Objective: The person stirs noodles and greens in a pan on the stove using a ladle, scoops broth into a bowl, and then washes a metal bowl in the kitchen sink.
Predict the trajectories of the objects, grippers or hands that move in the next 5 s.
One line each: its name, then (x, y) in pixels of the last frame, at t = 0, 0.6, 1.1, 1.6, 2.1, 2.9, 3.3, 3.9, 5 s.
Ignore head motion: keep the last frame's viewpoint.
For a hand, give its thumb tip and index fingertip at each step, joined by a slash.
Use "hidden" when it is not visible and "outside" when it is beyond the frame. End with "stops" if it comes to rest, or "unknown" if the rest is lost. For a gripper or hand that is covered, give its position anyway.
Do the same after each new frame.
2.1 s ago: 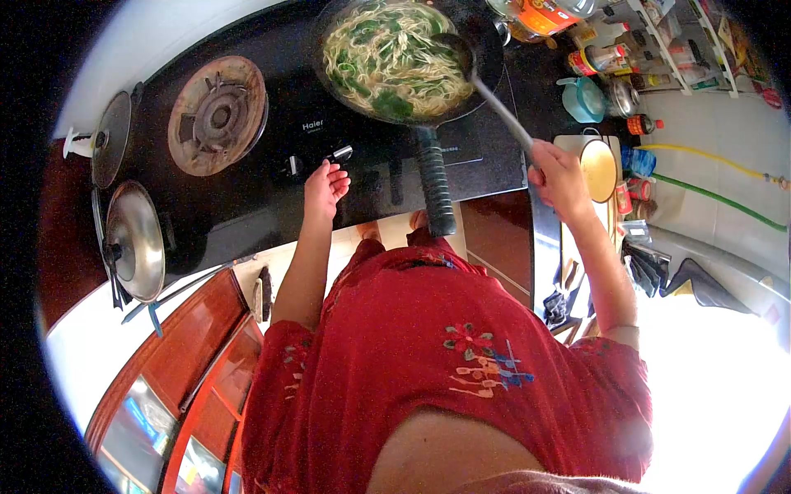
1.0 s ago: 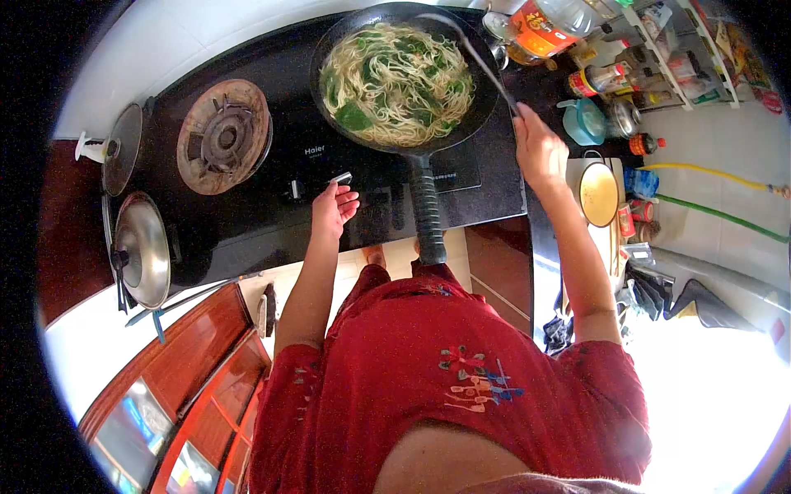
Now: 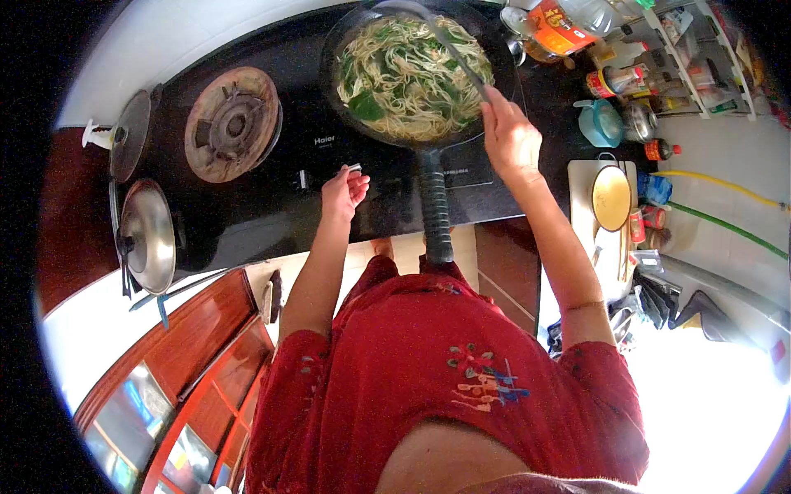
long-handled metal ladle: (452, 52) (483, 115) (565, 122) (487, 133) (513, 83) (575, 117) (554, 94) (470, 68) (486, 130)
left hand: (344, 165)/(357, 173) (350, 165)/(356, 174) (351, 165)/(355, 173) (352, 163)/(356, 172) (352, 162)/(358, 172) (355, 162)/(358, 174) (358, 162)/(357, 176) (362, 166)/(357, 177) (352, 227)/(345, 234)
right hand: (487, 107)/(490, 89) (570, 175)/(546, 150) (662, 185)/(656, 157) (533, 190)/(535, 164) (561, 134)/(559, 117) (639, 170)/(636, 148) (606, 136)/(603, 111) (526, 111)/(523, 102) (530, 154)/(536, 170)

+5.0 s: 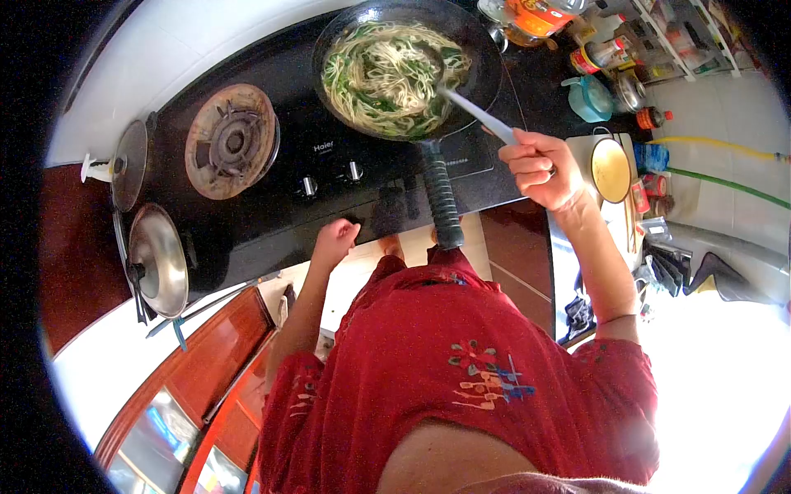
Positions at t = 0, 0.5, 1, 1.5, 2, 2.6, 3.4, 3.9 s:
long-handled metal ladle: (476, 112) (498, 62) (471, 120) (479, 137) stops
left hand: (358, 226)/(352, 235) (352, 242)/(350, 248) (363, 256)/(360, 258) (424, 283)/(427, 267) (476, 341)/(476, 328) (517, 367)/(516, 356) (512, 362)/(507, 353) (515, 400)/(519, 397)
right hand: (521, 128)/(529, 142) (511, 115)/(516, 88) (507, 186)/(517, 164) (478, 299)/(481, 290) (491, 356)/(495, 348) (528, 396)/(517, 382) (519, 363)/(510, 350) (514, 431)/(514, 423)

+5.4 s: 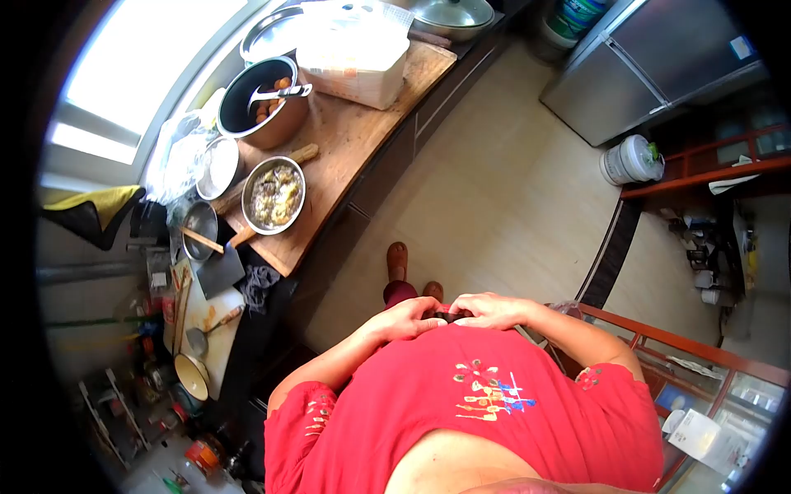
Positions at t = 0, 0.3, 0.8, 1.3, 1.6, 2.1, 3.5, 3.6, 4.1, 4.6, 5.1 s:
left hand: (446, 323)/(442, 313) (425, 260)/(422, 262) (445, 218)/(439, 227) (519, 197)/(509, 196) (551, 191)/(542, 192) (571, 190)/(557, 190) (598, 130)/(600, 133) (595, 114)/(598, 118) (591, 59)/(594, 62) (603, 32)/(599, 34) outside
right hand: (458, 326)/(453, 312) (434, 267)/(433, 266) (447, 228)/(444, 228) unknown

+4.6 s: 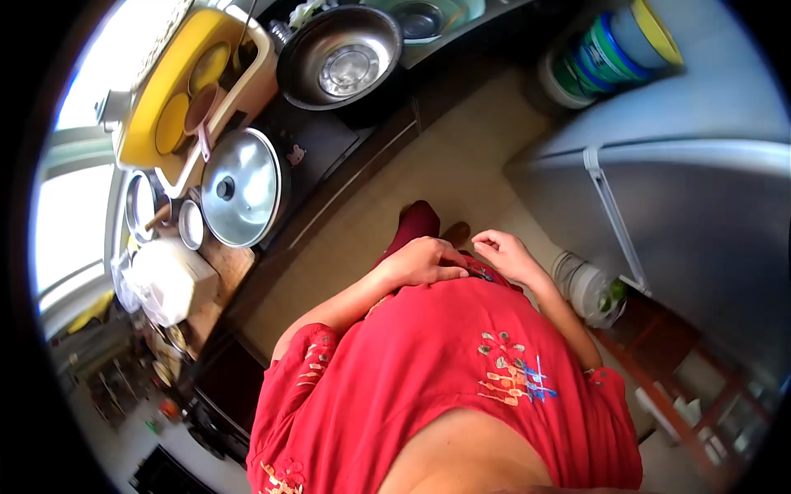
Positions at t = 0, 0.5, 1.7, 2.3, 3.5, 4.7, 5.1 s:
small steel bowl: (417, 21) (417, 21) (417, 21) (412, 16) (437, 4) outside outside
pair of wooden chopsticks: hidden outside (444, 4) outside outside stops
left hand: (463, 274)/(462, 266) (469, 72)/(472, 73) (411, 15)/(414, 20) (403, 27)/(399, 43) (422, 19)/(413, 30) outside outside
right hand: (477, 245)/(476, 243) (477, 76)/(476, 76) (455, 16)/(455, 17) outside outside outside outside

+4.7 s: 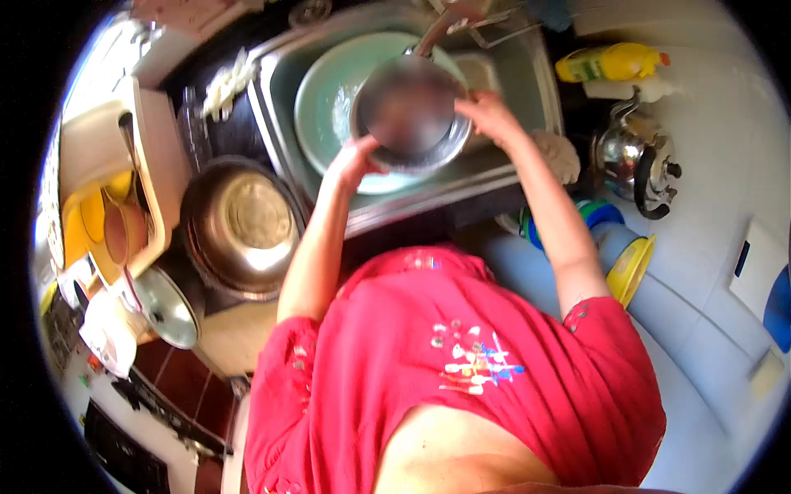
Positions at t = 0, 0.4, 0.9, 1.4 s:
small steel bowl: (410, 115) (429, 115) (467, 106) (500, 104)
left hand: (382, 132)/(387, 134) (404, 149)/(411, 142) (458, 138)/(455, 130) (485, 137)/(486, 125)
right hand: (450, 103)/(457, 111) (476, 106)/(474, 97) (490, 125)/(513, 123) (506, 125)/(522, 128)

